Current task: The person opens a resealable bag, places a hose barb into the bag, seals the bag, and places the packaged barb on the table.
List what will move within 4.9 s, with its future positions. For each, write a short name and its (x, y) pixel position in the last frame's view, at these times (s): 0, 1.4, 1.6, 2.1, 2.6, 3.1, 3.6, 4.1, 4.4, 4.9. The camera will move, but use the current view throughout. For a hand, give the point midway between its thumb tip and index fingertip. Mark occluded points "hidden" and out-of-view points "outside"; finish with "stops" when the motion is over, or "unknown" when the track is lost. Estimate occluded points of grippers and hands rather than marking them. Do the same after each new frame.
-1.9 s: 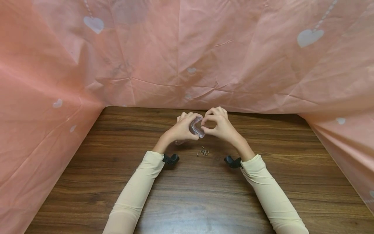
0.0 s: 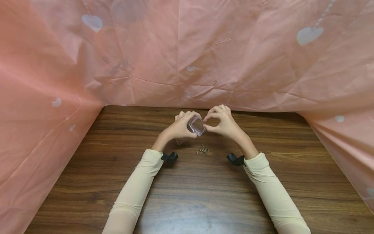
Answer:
small metal screw: (207, 150) (207, 150) (208, 150) (208, 150) (208, 151) (210, 150) (211, 145) (209, 137) (208, 133) (206, 125)
right hand: (208, 124) (212, 150) (212, 151) (213, 151) (214, 151) (216, 150) (216, 145) (214, 138) (213, 134) (211, 127)

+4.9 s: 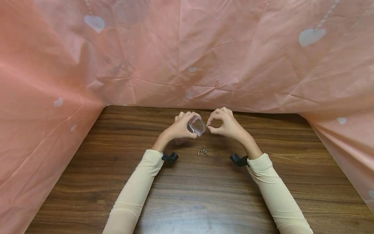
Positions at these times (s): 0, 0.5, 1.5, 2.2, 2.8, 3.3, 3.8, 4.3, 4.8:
right hand: (212, 127) (209, 126) (207, 127) (207, 126) (210, 129) (213, 141) (213, 152) (212, 155) (212, 156)

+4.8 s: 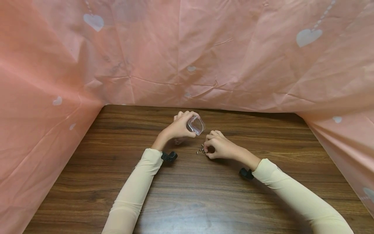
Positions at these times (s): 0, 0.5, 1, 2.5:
small metal screw: (206, 153) (207, 153) (209, 152) (207, 129)
right hand: (211, 154) (213, 154) (216, 152) (212, 129)

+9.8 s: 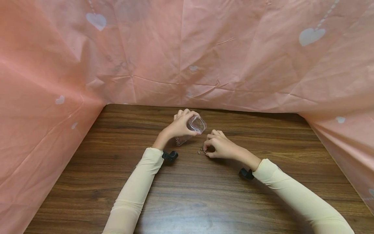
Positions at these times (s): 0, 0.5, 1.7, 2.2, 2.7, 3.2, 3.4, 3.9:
small metal screw: (205, 153) (205, 153) (206, 154) (207, 154) (207, 151) (210, 134) (210, 128) (206, 123)
right hand: (210, 154) (209, 155) (213, 155) (212, 155) (214, 152) (215, 136) (215, 130) (210, 125)

